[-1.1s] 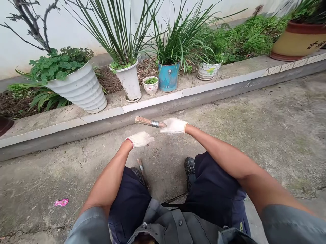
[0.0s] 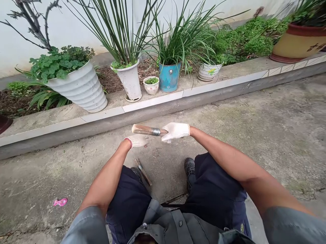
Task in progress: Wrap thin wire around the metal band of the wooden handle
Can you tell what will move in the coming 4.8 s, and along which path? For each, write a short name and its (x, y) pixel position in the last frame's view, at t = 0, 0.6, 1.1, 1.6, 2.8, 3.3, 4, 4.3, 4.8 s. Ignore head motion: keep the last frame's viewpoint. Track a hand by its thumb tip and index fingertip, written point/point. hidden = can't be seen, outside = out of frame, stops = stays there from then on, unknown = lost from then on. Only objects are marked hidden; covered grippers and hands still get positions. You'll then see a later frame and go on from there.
wooden-handled brush with metal band: (156, 131) (158, 133) (156, 143) (158, 134) (156, 125) (161, 158) (154, 129) (159, 160) (155, 125)
thin wire: hidden (157, 146) (157, 146) (157, 145) (156, 136) (158, 148) (157, 149) (156, 149) (156, 135)
left hand: (150, 142)/(147, 146) (154, 143)/(149, 148) (150, 140)/(146, 145) (157, 143)/(149, 148) (156, 141)/(149, 148) (154, 143)/(147, 150) (154, 142)/(148, 147) (154, 142)/(147, 148) (159, 142)/(151, 148)
right hand: (162, 142)/(166, 140) (170, 138)/(170, 136) (166, 150)/(168, 148) (171, 139)/(170, 137) (162, 133)/(167, 131) (175, 156)/(174, 153) (160, 142)/(162, 141) (173, 161)/(173, 158) (162, 134)/(166, 133)

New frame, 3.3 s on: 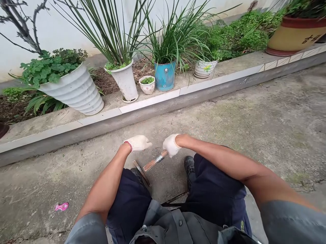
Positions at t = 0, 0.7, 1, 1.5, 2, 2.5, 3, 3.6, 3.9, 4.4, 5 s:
wooden-handled brush with metal band: (159, 159) (151, 130) (157, 161) (151, 126) (154, 159) (152, 124) (155, 161) (153, 121) (153, 138) (161, 144) (155, 139)
thin wire: (155, 149) (154, 150) (154, 150) (153, 136) (153, 148) (155, 135) (153, 150) (155, 136) hidden hidden hidden
right hand: (173, 157)/(172, 153) (157, 143)/(159, 141) (171, 162)/(171, 158) (159, 134)/(163, 133) (167, 163)/(167, 160) (163, 133)/(164, 131) (169, 164)/(169, 159) (160, 129)/(164, 127) (161, 148)/(163, 146) (173, 145)/(171, 143) (164, 148)/(166, 146)

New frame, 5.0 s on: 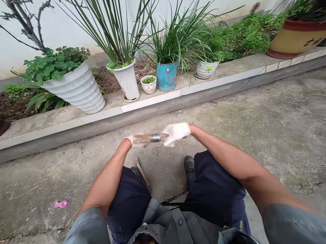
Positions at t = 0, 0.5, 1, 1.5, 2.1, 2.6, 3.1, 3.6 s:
wooden-handled brush with metal band: (155, 138) (160, 143) (155, 132) (158, 134) (160, 170) (157, 131) (155, 157) (156, 131)
thin wire: hidden hidden hidden (156, 148) (157, 159) (154, 142) (150, 149) (157, 143)
wooden stick with metal band: (142, 171) (143, 171) (142, 171) (141, 172) (141, 186) (144, 185) (142, 177) (144, 170)
left hand: (150, 143)/(146, 147) (155, 148)/(149, 151) (150, 142)/(145, 147) (155, 146)/(149, 151) (154, 160)/(146, 163) (157, 150)/(151, 158) (150, 144)/(141, 149) (161, 150)/(152, 154)
right hand: (164, 147)/(167, 145) (173, 145)/(172, 142) (163, 142)/(165, 141) (171, 139)/(170, 136) (174, 176)/(174, 171) (167, 139)/(169, 135) (166, 158)/(169, 152) (166, 134)/(167, 131)

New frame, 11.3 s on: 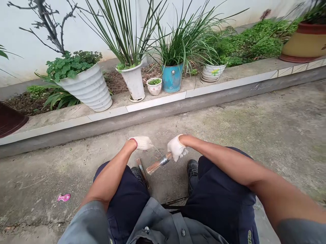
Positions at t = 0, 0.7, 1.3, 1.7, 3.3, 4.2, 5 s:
wooden-handled brush with metal band: (164, 161) (158, 134) (160, 128) (158, 136) (160, 130) (162, 135) (163, 141)
left hand: (154, 150)/(147, 152) (155, 146)/(148, 148) (156, 149)/(151, 150) (151, 144)/(145, 148) (156, 147)/(151, 153) (157, 149)/(151, 154) (159, 153)/(153, 157)
right hand: (178, 163)/(179, 157) (165, 145)/(166, 143) (169, 135)/(170, 133) (165, 148)/(164, 146) (167, 136)/(170, 133) (172, 138)/(172, 136) unknown

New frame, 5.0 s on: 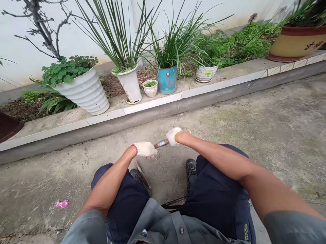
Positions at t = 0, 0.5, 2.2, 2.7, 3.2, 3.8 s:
wooden-handled brush with metal band: (160, 141) (160, 146) (156, 163) (163, 159) (155, 168) (158, 153)
wooden stick with metal band: (143, 175) hidden hidden (145, 191) hidden hidden

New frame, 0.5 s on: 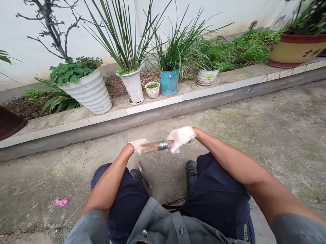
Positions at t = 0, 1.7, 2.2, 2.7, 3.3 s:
wooden-handled brush with metal band: (162, 145) (158, 162) (164, 159) (156, 166) (160, 152)
right hand: (172, 154)/(171, 151) (167, 174)/(171, 170) (170, 169)/(174, 168) (161, 176)/(161, 177) (163, 162)/(158, 161)

